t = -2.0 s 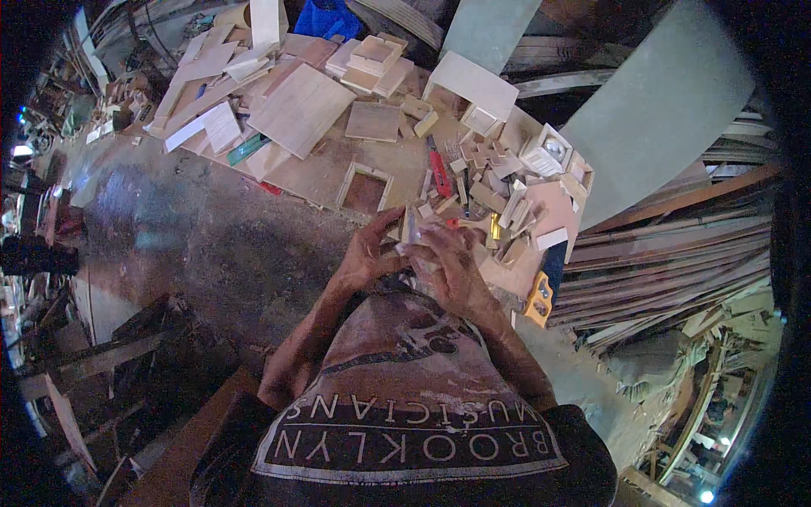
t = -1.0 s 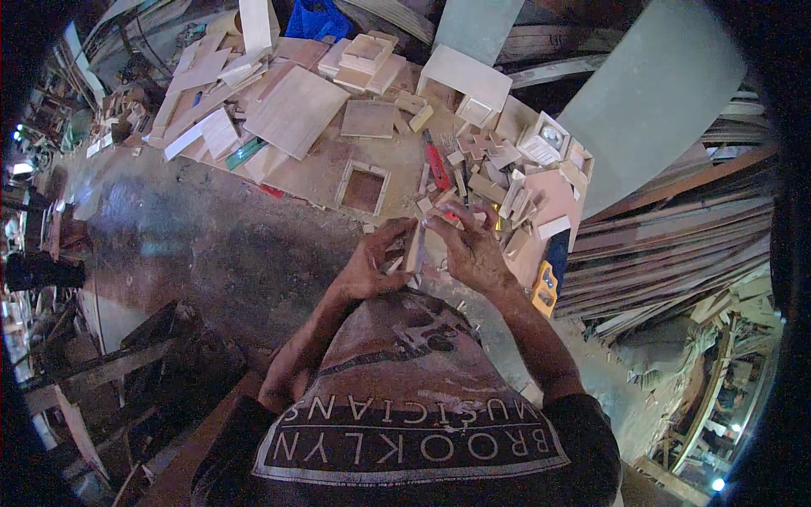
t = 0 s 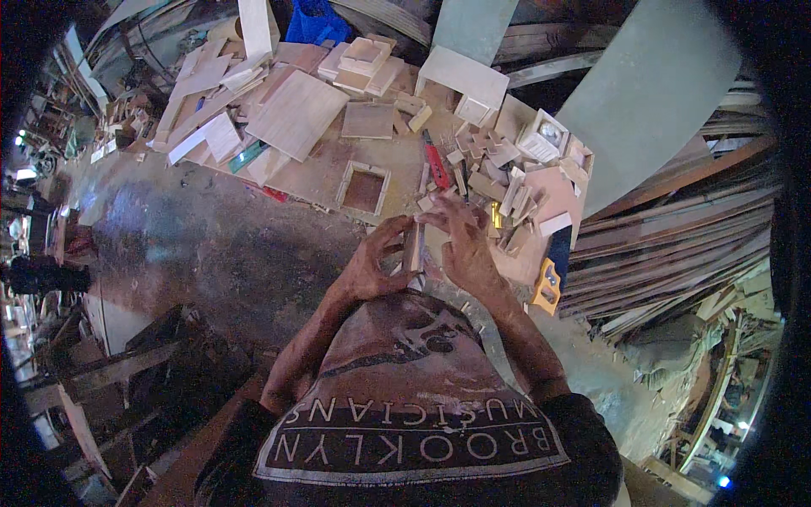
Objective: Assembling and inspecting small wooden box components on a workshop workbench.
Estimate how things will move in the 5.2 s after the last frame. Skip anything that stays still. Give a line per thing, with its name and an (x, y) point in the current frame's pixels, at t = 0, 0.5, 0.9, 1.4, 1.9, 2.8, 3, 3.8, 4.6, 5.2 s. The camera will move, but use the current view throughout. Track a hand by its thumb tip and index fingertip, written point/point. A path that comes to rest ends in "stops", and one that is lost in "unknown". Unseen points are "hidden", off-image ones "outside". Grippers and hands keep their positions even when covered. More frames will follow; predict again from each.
small flat wooden panel: (413, 248) (405, 235) (400, 223) (398, 223) (389, 228) (407, 205) (406, 204) (401, 215) (421, 223) (419, 217)
left hand: (414, 280)/(413, 219) (403, 266)/(395, 202) (397, 250)/(389, 197) (406, 238)/(383, 213) (383, 231)/(365, 230) (398, 209)/(395, 208) (402, 210)/(397, 207) (396, 224)/(390, 221) (410, 225)/(407, 222) (412, 211)/(409, 206)
right hand: (452, 243)/(442, 196) (435, 250)/(436, 211) (435, 267)/(420, 230) (435, 246)/(443, 210) (405, 240)/(402, 214) (548, 144)/(554, 133) (542, 143)/(547, 138) (543, 137)/(545, 132) (432, 248)/(427, 232) (435, 238)/(429, 234)

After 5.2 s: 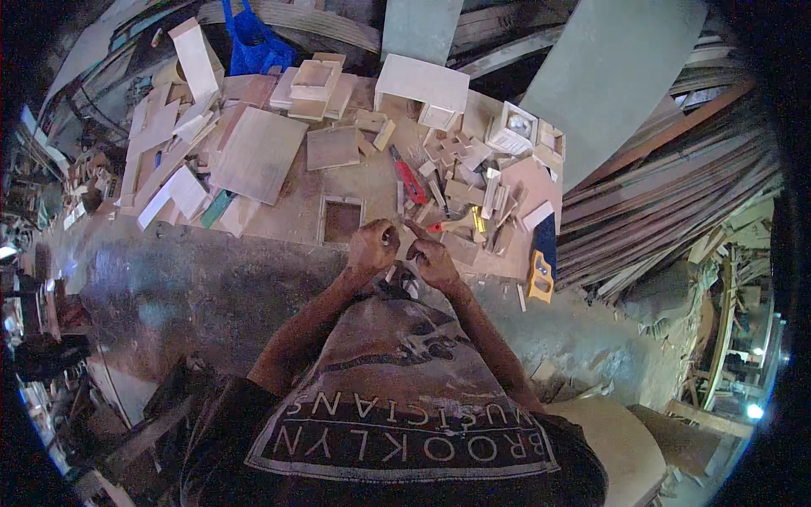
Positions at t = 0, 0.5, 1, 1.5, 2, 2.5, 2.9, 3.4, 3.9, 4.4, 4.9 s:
small flat wooden panel: (404, 241) (394, 237) (383, 245) (389, 243) (386, 237) (390, 231) (397, 238) stops
left hand: (396, 236)/(391, 232) (390, 237)/(387, 233) (384, 253)/(377, 250) (390, 250)/(382, 245) (385, 248)/(379, 237) (390, 223)/(389, 209) (389, 228)/(390, 215) stops
right hand: (423, 257)/(417, 254) (480, 200)/(479, 185) (510, 131)/(513, 126) (503, 125)/(509, 129) (517, 137)/(517, 127) (433, 230)/(429, 210) (423, 232)/(417, 208) (420, 236)/(415, 209) (424, 244)/(415, 209) (435, 226)/(436, 185) (434, 241)/(425, 202)

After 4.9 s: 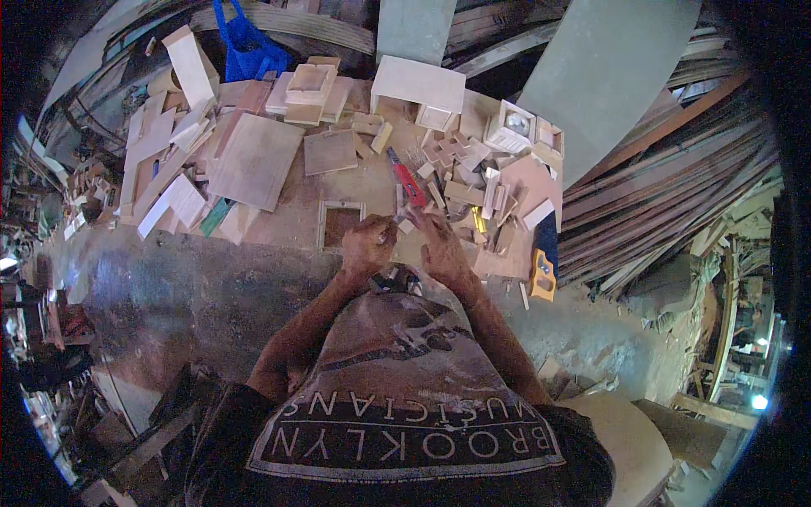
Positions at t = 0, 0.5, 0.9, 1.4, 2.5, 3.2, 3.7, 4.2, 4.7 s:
small flat wooden panel: (400, 241) (370, 214) (377, 217) (378, 209) (351, 226) (342, 231) (341, 221) (354, 210) (365, 211)
left hand: (393, 232)/(392, 222) (352, 213)/(361, 212) (355, 213)/(365, 213) (357, 210)/(365, 211) (345, 232)/(347, 234) (336, 238)/(341, 238) (333, 228)/(339, 230) (339, 217)/(346, 218) (345, 217)/(356, 219)
right hand: (434, 244)/(424, 206) (423, 252)/(429, 212) (407, 254)/(387, 225) (417, 252)/(402, 220) (503, 128)/(508, 128) (502, 126)/(506, 126) (470, 193)/(476, 167) (372, 269)/(379, 231) (374, 269)/(375, 229)

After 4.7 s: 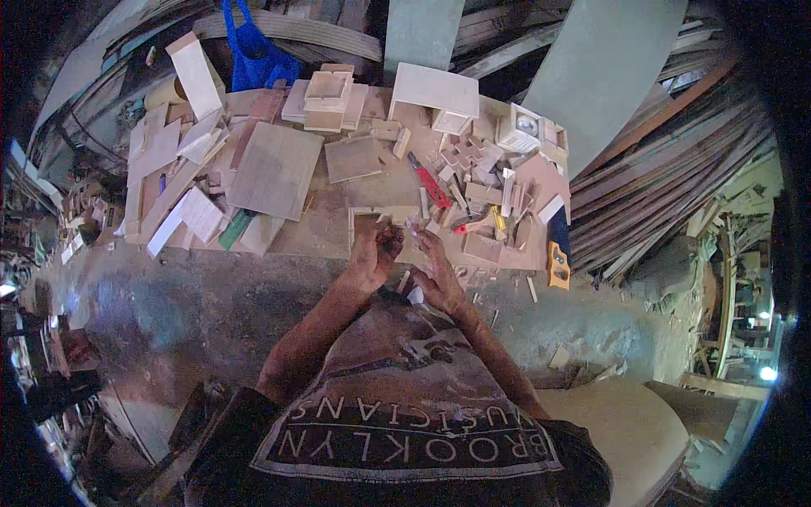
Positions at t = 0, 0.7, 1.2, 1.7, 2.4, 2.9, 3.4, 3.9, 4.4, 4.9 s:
small flat wooden panel: (399, 215) (405, 218) (407, 219) (404, 223) (409, 223) (411, 220) (404, 220) (400, 243) (383, 270) (376, 256)
left hand: (380, 222)/(390, 223) (389, 222)/(395, 221) (388, 221)/(396, 219) (387, 228)/(396, 226) (394, 233)/(401, 227) (395, 223)/(403, 221) (391, 222)/(398, 224) (396, 246)/(393, 234) (375, 287)/(378, 275) (361, 265)/(361, 257)
right hand: (415, 270)/(416, 232) (437, 259)/(429, 231) (434, 265)/(423, 238) (436, 260)/(430, 223) (450, 255)/(449, 217) (437, 258)/(436, 229) (447, 258)/(447, 222) (431, 251)/(439, 217) (398, 281)/(397, 254) (396, 263)/(395, 242)

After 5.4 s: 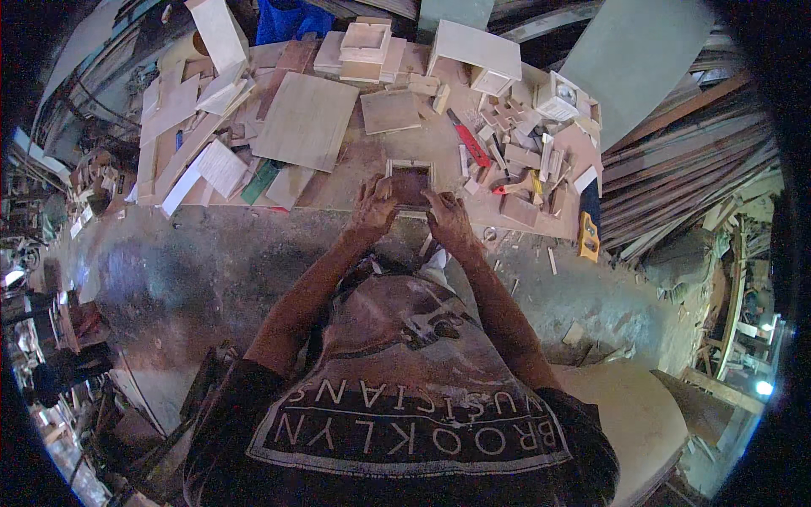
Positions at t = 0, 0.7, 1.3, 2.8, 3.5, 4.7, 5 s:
left hand: (395, 211)/(393, 202) (395, 208)/(393, 199) (394, 207)/(399, 194) (412, 208)/(412, 204) (383, 205)/(375, 186) (390, 184)/(387, 167) (393, 188)/(388, 170)
right hand: (433, 215)/(428, 193) (433, 210)/(427, 188) (433, 211)/(427, 181) (435, 208)/(445, 198) (440, 209)/(447, 198) (434, 183)/(437, 174) (434, 184)/(436, 176)

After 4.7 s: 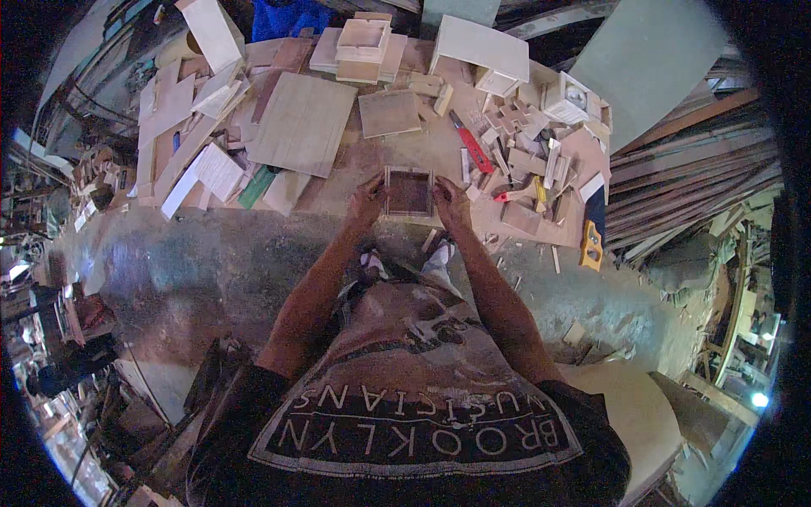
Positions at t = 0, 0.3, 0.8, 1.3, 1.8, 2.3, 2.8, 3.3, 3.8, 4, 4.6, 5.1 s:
small flat wooden panel: (408, 212) (408, 212) (408, 212) (408, 212) (408, 212) (408, 212) (408, 212) (408, 212) (413, 206) (425, 197) (477, 171) (519, 154)
small square open wooden box with dark bottom: (408, 194) (410, 193) (411, 193) (410, 194) (410, 192) (410, 193) (408, 191) (408, 190) (412, 192) (423, 189) (468, 161) (503, 138)
left hand: (389, 188)/(386, 170) (392, 191)/(388, 173) (393, 193)/(388, 175) (393, 193)/(388, 169) (391, 193)/(387, 166) (389, 189)/(384, 170) (375, 182)/(379, 185) (381, 186)/(379, 180) (386, 190)/(392, 193) (392, 175)/(404, 181) (436, 148)/(449, 158) (469, 123)/(477, 129)
right hand: (435, 187)/(438, 178) (435, 188)/(437, 179) (436, 190)/(436, 181) (435, 188)/(437, 179) (434, 190)/(434, 181) (433, 187)/(437, 180) (434, 190)/(440, 184) (431, 188)/(436, 182) (442, 186)/(438, 188) (455, 178)/(449, 180) (508, 156)/(499, 149) (535, 139)/(536, 126)

